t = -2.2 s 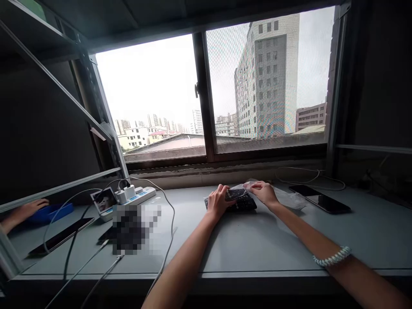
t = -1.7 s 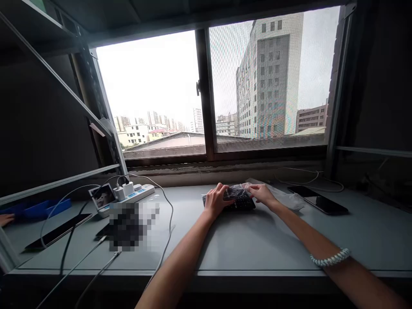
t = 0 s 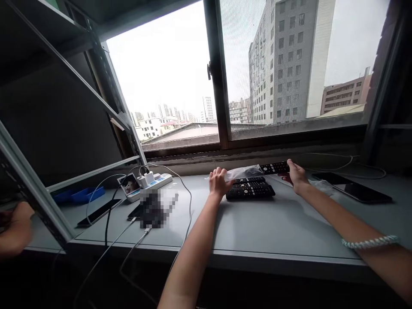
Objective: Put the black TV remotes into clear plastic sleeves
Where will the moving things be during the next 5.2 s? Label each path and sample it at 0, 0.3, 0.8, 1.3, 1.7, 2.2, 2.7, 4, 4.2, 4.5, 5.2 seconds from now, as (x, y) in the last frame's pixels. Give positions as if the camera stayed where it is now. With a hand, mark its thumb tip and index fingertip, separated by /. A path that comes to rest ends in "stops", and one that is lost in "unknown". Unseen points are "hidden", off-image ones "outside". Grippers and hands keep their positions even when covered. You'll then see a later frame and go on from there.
black TV remote: (273, 168) (269, 173) (255, 187) (246, 195) (250, 201) (249, 201) (256, 198) (258, 200) (257, 199) (257, 197) (219, 185)
clear plastic sleeve: (241, 173) (235, 173) (232, 165) (235, 172) (236, 172) (238, 163) (265, 166) (278, 172) (277, 172) (277, 175) (273, 176)
black TV remote: (250, 193) (250, 193) (250, 193) (250, 193) (250, 193) (250, 193) (250, 193) (265, 189) (263, 188) (259, 186) (209, 182)
black TV remote: (248, 182) (248, 182) (248, 182) (248, 182) (248, 182) (248, 182) (248, 182) (249, 178) (248, 178) (244, 177) (203, 179)
left hand: (233, 177)/(227, 175) (224, 171)/(224, 177) (220, 170)/(222, 176) (227, 180)/(223, 178) (228, 180)/(224, 177) (231, 170)/(226, 171) (248, 180)/(251, 173) (270, 211)/(260, 180) (269, 208)/(258, 181) (269, 204)/(256, 180) (235, 184)/(215, 175)
right hand: (285, 161)/(280, 164) (285, 164)/(280, 165) (268, 170)/(262, 170) (257, 192)/(254, 186) (258, 200)/(258, 193) (254, 203)/(250, 192) (268, 162)/(266, 161) (285, 177)/(282, 172) (279, 177)/(282, 176) (279, 182)/(280, 182) (281, 184)/(279, 183)

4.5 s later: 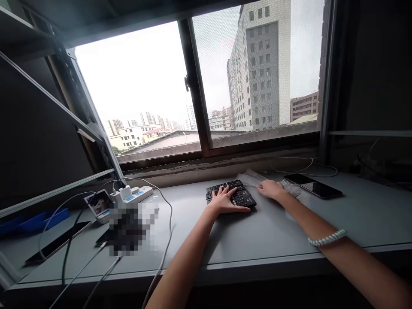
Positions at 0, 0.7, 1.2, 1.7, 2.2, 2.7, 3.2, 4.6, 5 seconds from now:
black TV remote: (238, 204) (203, 195) (196, 196) (195, 193) (197, 178) (217, 181) (237, 180) (245, 175) (244, 176)
clear plastic sleeve: (255, 181) (252, 182) (244, 173) (220, 198) (216, 205) (228, 203) (228, 203) (227, 199) (196, 184)
black TV remote: (237, 195) (189, 195) (184, 199) (179, 201) (184, 195) stops
black TV remote: (224, 186) (185, 191) (179, 193) stops
left hand: (249, 211)/(237, 187) (218, 193)/(198, 186) (210, 192)/(193, 185) (203, 192)/(196, 189) (202, 178)/(197, 171) (229, 182)/(229, 170) (233, 187)/(236, 177) (228, 194)/(232, 196) (207, 180)/(215, 179)
right hand: (258, 188)/(259, 187) (259, 189)/(258, 188) (253, 174)/(249, 173) (236, 200)/(231, 202) (232, 206)/(226, 202) (232, 179)/(229, 177) (238, 174)/(236, 180) (254, 170)/(250, 171) (252, 171)/(248, 171)

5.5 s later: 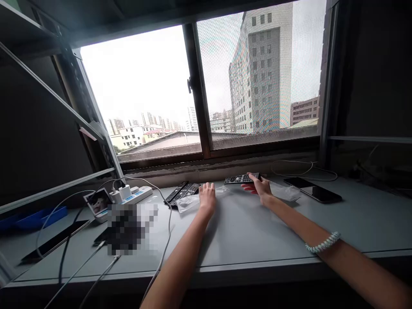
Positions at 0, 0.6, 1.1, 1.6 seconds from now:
black TV remote: (242, 179) (240, 175) (237, 168) (230, 175)
left hand: (212, 195)/(215, 190) (217, 196)/(220, 197) (220, 187)/(221, 190) (222, 189)/(225, 191)
right hand: (249, 174)/(247, 174) (242, 181)/(239, 175) (255, 182)/(236, 176) (248, 183)/(230, 182)

